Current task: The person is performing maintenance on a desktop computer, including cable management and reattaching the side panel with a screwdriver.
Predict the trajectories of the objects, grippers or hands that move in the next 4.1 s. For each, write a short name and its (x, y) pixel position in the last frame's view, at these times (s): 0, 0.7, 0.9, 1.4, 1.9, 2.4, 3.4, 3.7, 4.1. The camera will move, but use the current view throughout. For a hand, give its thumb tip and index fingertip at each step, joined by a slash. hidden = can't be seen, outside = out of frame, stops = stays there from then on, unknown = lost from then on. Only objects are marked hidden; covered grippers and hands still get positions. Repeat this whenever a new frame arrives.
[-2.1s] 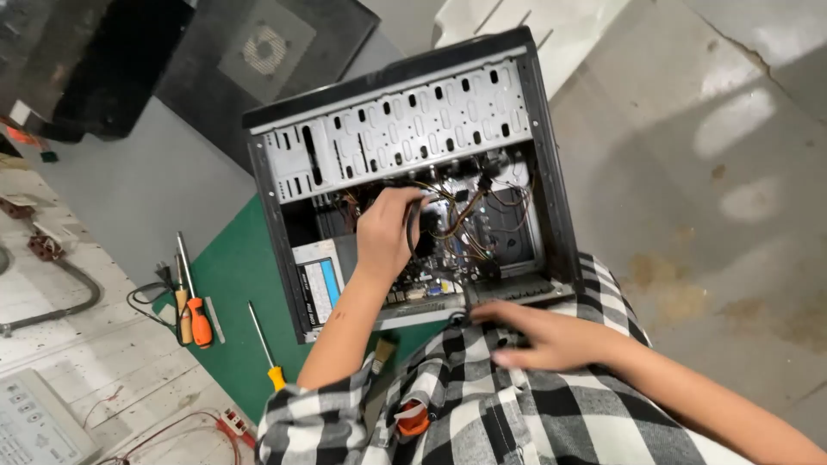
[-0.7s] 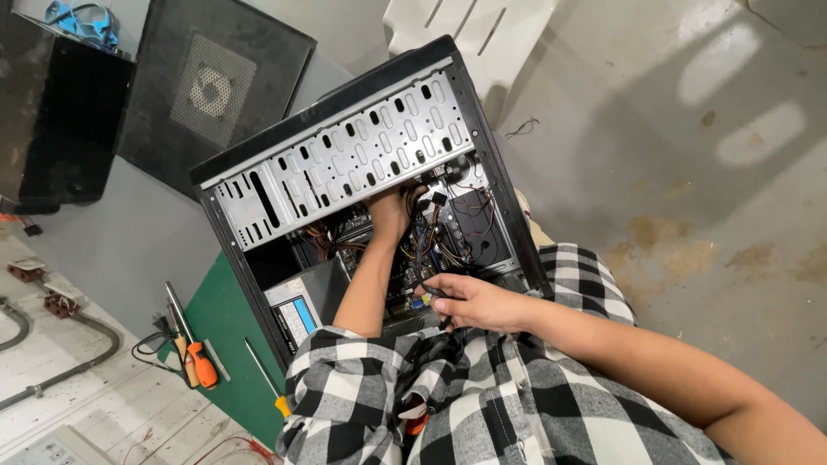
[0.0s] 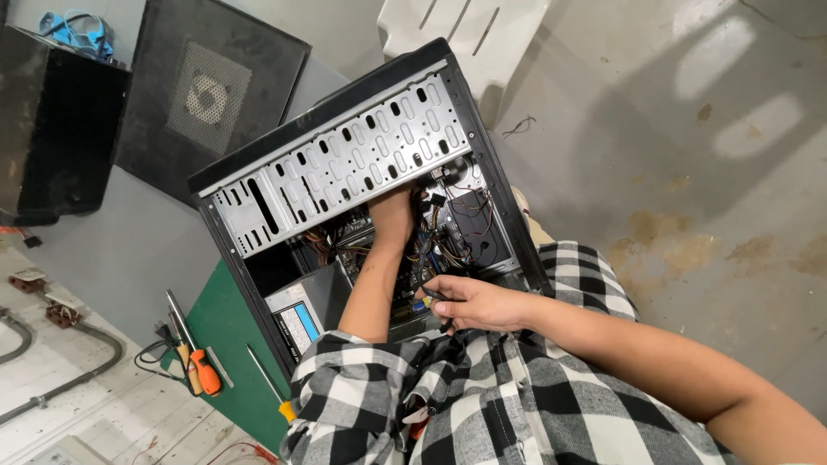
bundle of black and colored cables: (429, 254) (431, 256) (430, 252) (414, 251) (422, 260) (425, 244) (442, 223) (446, 218) (440, 250)
left hand: (430, 192)/(422, 186) (441, 201)/(434, 170) (441, 210)/(435, 172) (424, 325)/(423, 263) (419, 279)/(413, 273) (415, 274)/(411, 270) (426, 184)/(415, 173) (425, 195)/(422, 183) (438, 256)/(451, 255)
right hand: (435, 306)/(419, 300) (438, 296)/(421, 297) (443, 283)/(422, 284) (435, 272)/(433, 259) (444, 266)/(445, 241) (451, 225)/(447, 207) (450, 190)/(467, 183) (460, 186)/(474, 183) (450, 275)/(451, 282)

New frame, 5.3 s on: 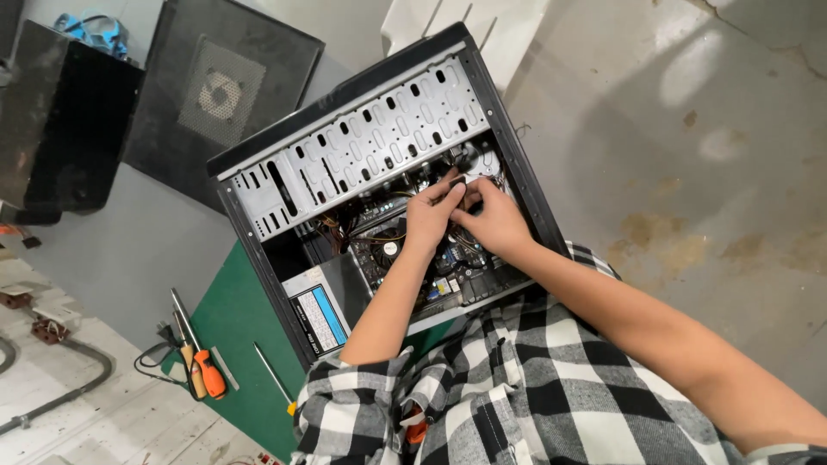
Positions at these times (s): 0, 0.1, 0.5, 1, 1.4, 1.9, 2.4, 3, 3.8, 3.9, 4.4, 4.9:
left hand: (464, 185)/(462, 177) (466, 183)/(460, 178) (452, 170)/(433, 159) (453, 163)/(440, 148) (468, 140)/(450, 143) (468, 141)/(448, 143) (465, 147)/(440, 149) (466, 156)/(441, 152) (466, 142)/(445, 145) (469, 141)/(443, 140) (468, 141)/(443, 142) (467, 211)/(470, 204)
right hand: (448, 214)/(463, 198) (465, 196)/(473, 201) (463, 180)/(474, 184) (468, 172)/(473, 169) (467, 171)/(472, 166) (466, 175)/(469, 173) (476, 161)/(464, 171) (470, 168)/(469, 179) (466, 170)/(472, 169) (467, 170)/(474, 166) (484, 197)/(491, 180) (478, 213)/(480, 208)

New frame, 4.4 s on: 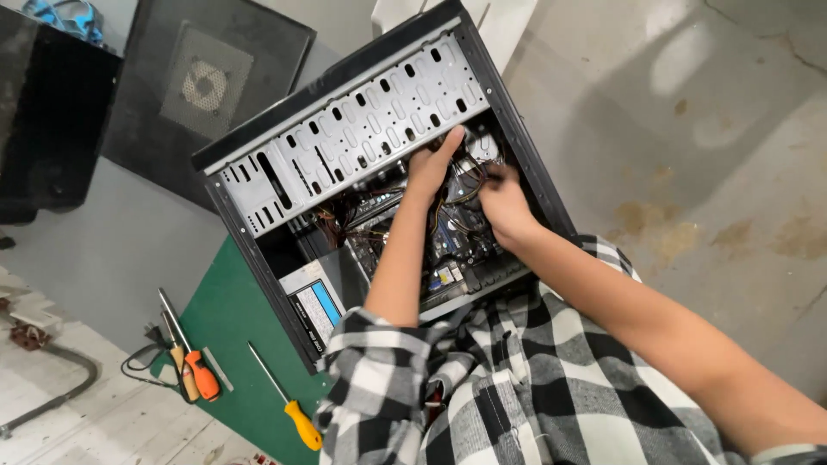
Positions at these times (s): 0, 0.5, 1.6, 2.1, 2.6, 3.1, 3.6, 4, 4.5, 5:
left hand: (466, 128)/(439, 131) (467, 200)/(469, 194) (451, 147)/(428, 138) (469, 126)/(439, 122) (466, 122)/(453, 129) (465, 127)/(450, 129) (459, 147)/(434, 155) (460, 139)/(440, 135) (438, 260)/(433, 258) (438, 278)/(440, 289)
right hand: (482, 187)/(488, 169) (477, 203)/(479, 198) (473, 150)/(479, 149) (468, 152)/(477, 152) (467, 153)/(471, 152) (467, 155)/(471, 149) (503, 279)/(499, 265) (513, 288)/(503, 268) (535, 270)/(530, 253) (544, 279)/(536, 268)

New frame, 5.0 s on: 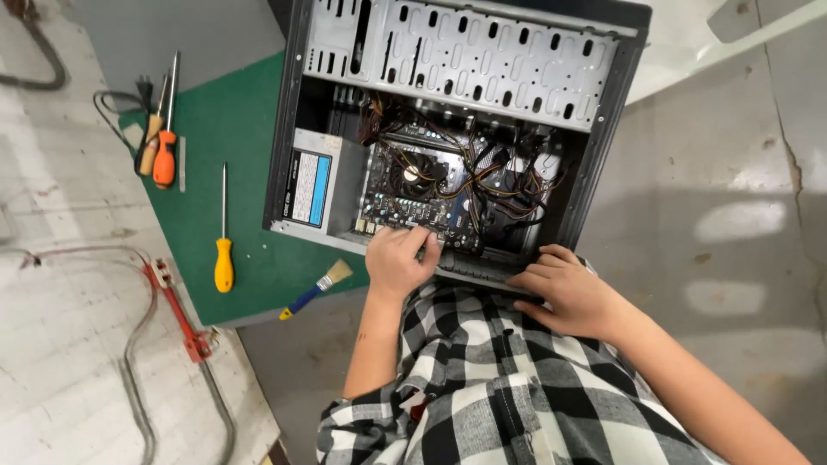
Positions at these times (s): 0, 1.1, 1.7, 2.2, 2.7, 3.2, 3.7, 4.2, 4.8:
open desktop computer case: (450, 134) (466, 151) stops
bundle of black and colored cables: (491, 185) (476, 222) (472, 219) (459, 216) (475, 219) (467, 221) (470, 210) stops
left hand: (434, 236)/(427, 246) (433, 279)/(459, 265) (439, 202)/(446, 198) (422, 212)/(423, 200) (506, 244)/(502, 243) (471, 255)/(476, 249) (457, 226)/(461, 226) (456, 225)/(467, 220) (464, 221)/(468, 226)
right hand: (516, 303)/(516, 289) (628, 250)/(640, 212) (562, 253)/(555, 232) (465, 206)/(460, 202) (479, 219)/(464, 195) (481, 210)/(465, 194) (485, 215)/(473, 188) stops

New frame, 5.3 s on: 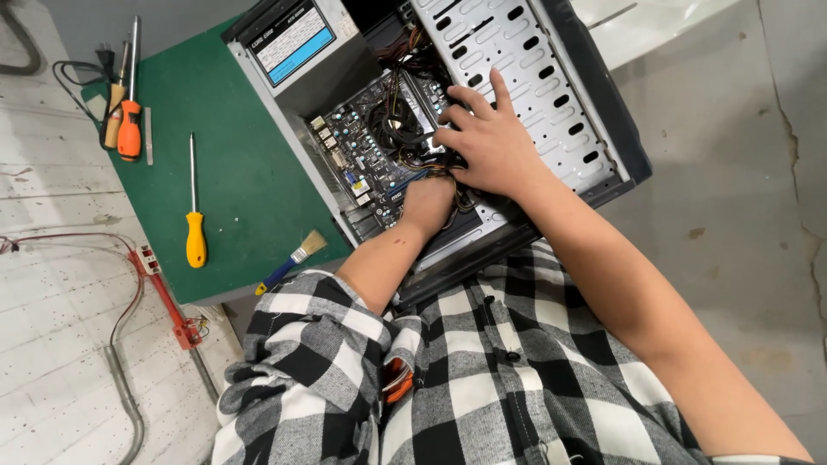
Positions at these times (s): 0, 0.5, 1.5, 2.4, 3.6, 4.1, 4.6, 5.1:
left hand: (441, 194)/(448, 197) (439, 196)/(446, 199) (440, 196)/(446, 203) (430, 191)/(438, 184) (451, 243)/(462, 207) (447, 195)/(453, 184) (443, 203)/(447, 199) (455, 202)/(454, 187)

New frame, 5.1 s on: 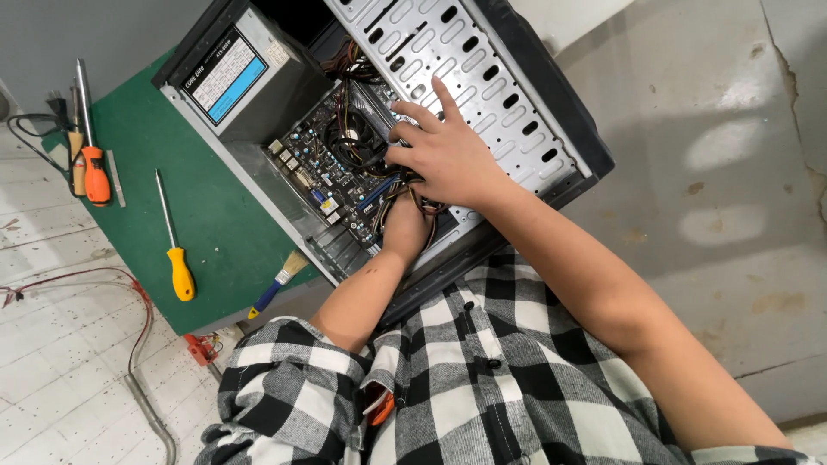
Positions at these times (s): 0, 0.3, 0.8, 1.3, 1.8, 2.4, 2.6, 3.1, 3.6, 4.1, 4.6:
open desktop computer case: (384, 124) (384, 124) (384, 124) (384, 124) (384, 124) (384, 124) (384, 124) (418, 101) (460, 137) (452, 131) (431, 90)
bundle of black and colored cables: (408, 187) (408, 187) (408, 186) (404, 184) (410, 192) (406, 208) (398, 198) stops
left hand: (427, 204)/(424, 189) (421, 205)/(428, 194) (425, 202)/(427, 199) (430, 205)/(426, 190) (424, 209)/(429, 191) (412, 269)/(406, 244) (372, 283)/(378, 252) (235, 233)/(220, 212) (225, 16)/outside outside unknown
right hand: (415, 174)/(397, 163) (414, 174)/(398, 163) (416, 173)/(396, 162) (410, 183)/(393, 166) (412, 181)/(393, 162) (421, 241)/(400, 228) (415, 260)/(407, 245) (539, 213)/(571, 209) (551, 215)/(576, 181) (579, 187)/(616, 161) (583, 105)/(617, 55)

